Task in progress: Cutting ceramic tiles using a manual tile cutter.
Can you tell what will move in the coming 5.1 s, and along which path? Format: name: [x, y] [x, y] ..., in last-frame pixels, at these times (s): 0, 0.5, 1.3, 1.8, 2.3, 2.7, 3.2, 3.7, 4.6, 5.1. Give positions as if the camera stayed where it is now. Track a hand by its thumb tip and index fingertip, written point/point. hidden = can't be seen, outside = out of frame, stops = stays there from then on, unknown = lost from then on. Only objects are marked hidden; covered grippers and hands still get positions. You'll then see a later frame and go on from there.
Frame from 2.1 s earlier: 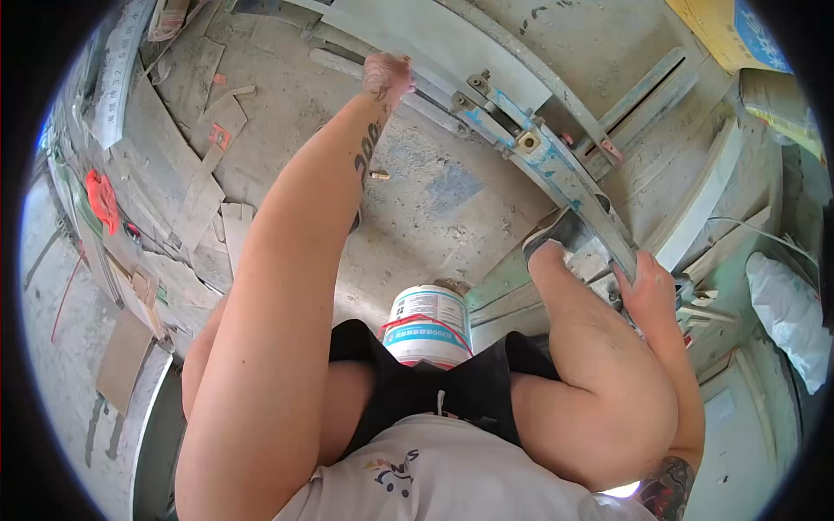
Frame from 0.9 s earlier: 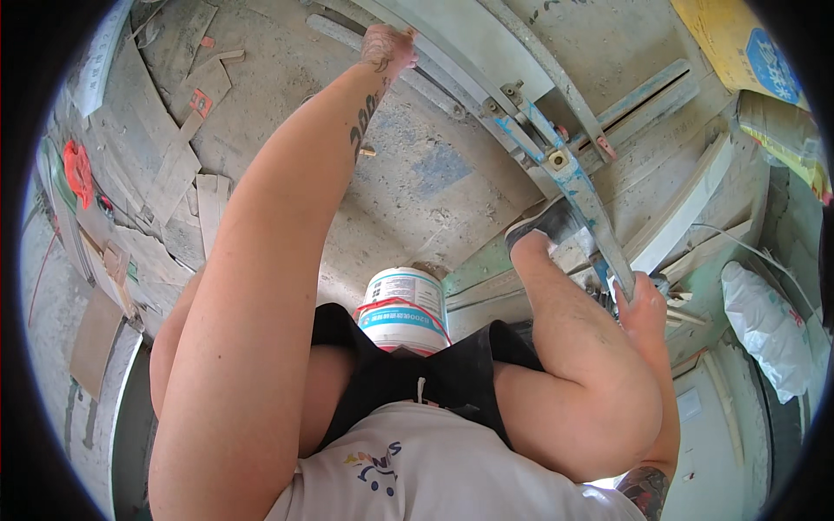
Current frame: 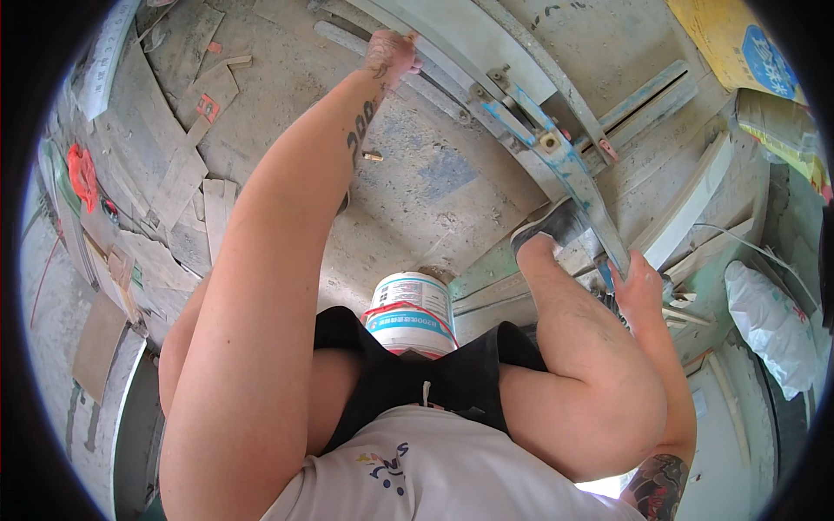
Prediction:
tile cutter lever with ribbed grip: [581, 193] [511, 106] [462, 63] [436, 28] [421, 36] [443, 70] [443, 70] [443, 70] [494, 64] [500, 75]
left hand: [420, 32]/[418, 50] [388, 92]/[382, 98] [473, 81]/[456, 87] [478, 81]/[461, 84] [480, 82]/[463, 86] [478, 83]/[463, 91] [469, 79]/[453, 87] [479, 83]/[465, 89] [476, 76]/[459, 88] [474, 71]/[455, 82]
right hand: [613, 267]/[629, 257] [566, 199]/[590, 187] [513, 107]/[547, 102] [459, 55]/[494, 47] [465, 62]/[493, 42] [504, 113]/[523, 44] [506, 134]/[550, 40] [510, 138]/[569, 37] [534, 144]/[550, 118] [531, 129]/[552, 106]

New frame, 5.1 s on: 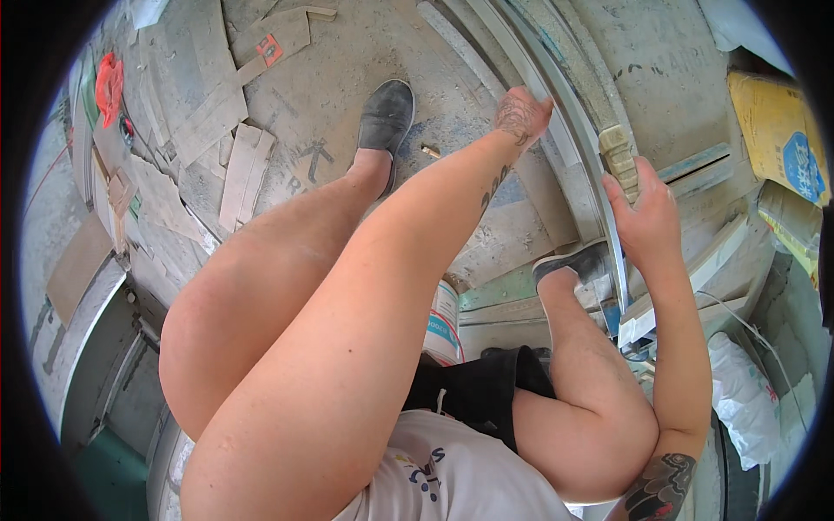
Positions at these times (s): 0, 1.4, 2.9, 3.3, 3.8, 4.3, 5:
tile cutter lever with ribbed grip: [606, 124] [606, 124] [678, 211] stops
short white rectangular tile: hidden [587, 73] [538, 58] [538, 60] [540, 57] [586, 67] [745, 203]
left hand: [551, 101]/[528, 104] [542, 107]/[533, 118] [600, 68]/[592, 68] [596, 64]/[583, 64] [592, 62]/[579, 62] [592, 62]/[578, 60] [686, 93]/[664, 95]
right hand: [609, 177]/[628, 161] [603, 175]/[619, 160] [570, 144]/[570, 151] [570, 122]/[565, 133] [572, 116]/[562, 112] [630, 114]/[611, 113] [738, 258]/[729, 241]

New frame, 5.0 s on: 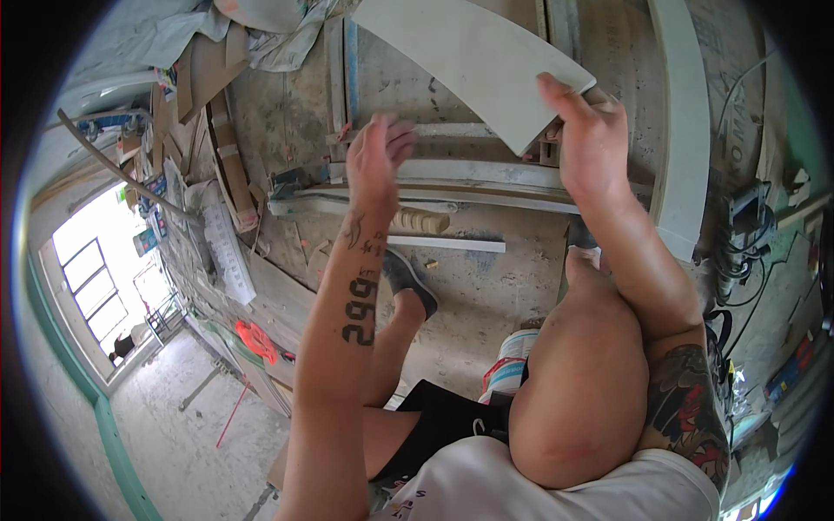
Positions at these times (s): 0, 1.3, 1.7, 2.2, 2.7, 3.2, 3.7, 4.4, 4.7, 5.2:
short white rectangular tile: [476, 59] [461, 92] [543, 109] [512, 81] [527, 98] [599, 106] [610, 98] [604, 94] [599, 92] [612, 69]
left hand: [377, 117]/[400, 118] [469, 111]/[484, 112] [511, 107]/[505, 100] [484, 98]/[486, 118] [494, 95]/[503, 115] [494, 103]/[490, 103] [403, 184]/[401, 178] [390, 188]/[395, 185] stops
right hand: [546, 81]/[537, 82] [526, 120]/[521, 105] [560, 84]/[559, 102] [523, 82]/[550, 84] [541, 109]/[562, 102] [616, 89]/[626, 93] [628, 87]/[637, 87] [620, 77]/[628, 80] [612, 73]/[623, 73] [623, 45]/[639, 26]

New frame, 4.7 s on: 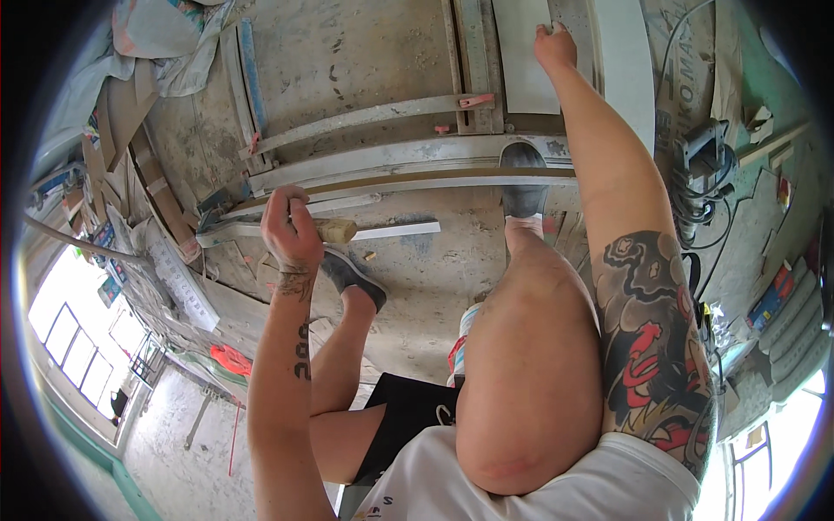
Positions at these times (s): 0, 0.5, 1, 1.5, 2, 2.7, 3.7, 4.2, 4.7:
short white rectangular tile: [526, 46] [531, 25] stops
stack of long white tiles: [627, 72] [627, 72] [622, 91] [621, 70] [614, 69] [615, 63] [637, 26] [625, 52] [617, 55]
left hand: [294, 201]/[303, 196] [294, 200]/[302, 195] [294, 199]/[302, 192] [298, 202]/[305, 198] [297, 203]/[303, 197] [586, 115]/[567, 124] [629, 55]/[617, 66] [562, 112]/[543, 98] [531, 174]/[524, 153]
right hand: [539, 23]/[552, 23] outside [637, 62]/[629, 76] [637, 63]/[635, 80] [623, 67]/[625, 86] [607, 67]/[607, 88] [640, 18]/[633, 39] [624, 23]/[634, 52] [621, 25]/[630, 52]

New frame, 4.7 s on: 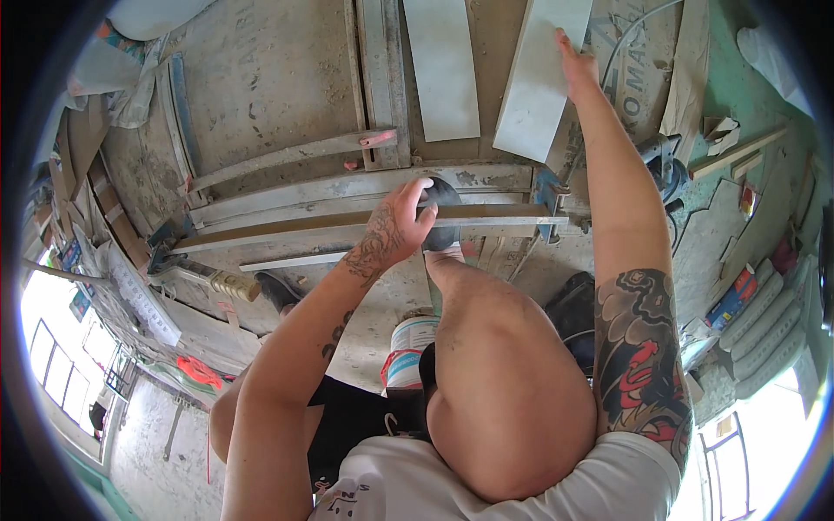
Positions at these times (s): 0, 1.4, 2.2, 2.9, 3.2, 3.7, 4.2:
stack of long white tiles: [542, 68] [540, 43] [534, 53] [534, 53] [534, 53] hidden hidden
left hand: [433, 208]/[428, 186] [288, 365]/[280, 346] [310, 358]/[302, 334] [342, 369]/[331, 348] [302, 396]/[292, 380] [263, 405]/[254, 400] [378, 359]/[380, 355]
right hand: [557, 30]/[570, 58] [497, 119]/[493, 112] [467, 106]/[492, 94] [516, 195]/[518, 170] [611, 151]/[598, 95] [297, 335]/[289, 310] [352, 281]/[348, 256]

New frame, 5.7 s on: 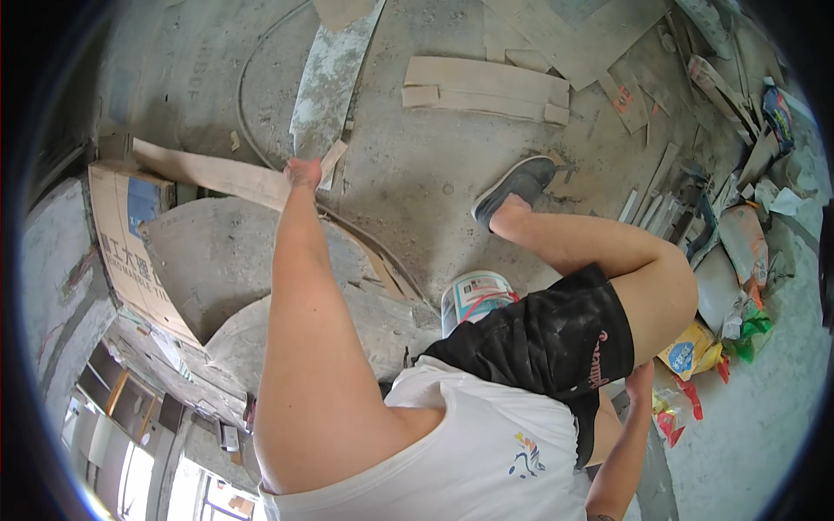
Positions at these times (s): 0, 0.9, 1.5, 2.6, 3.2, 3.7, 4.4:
dusty tile with pointed end: [328, 78] [324, 86] [318, 92] [351, 76] [366, 63] [373, 65] [328, 231]
left hand: [312, 160]/[294, 162] [312, 156]/[295, 159] [333, 142]/[315, 139] [338, 114]/[328, 108] [364, 105]/[349, 104] [356, 86]/[334, 89] [278, 178]/[290, 184]

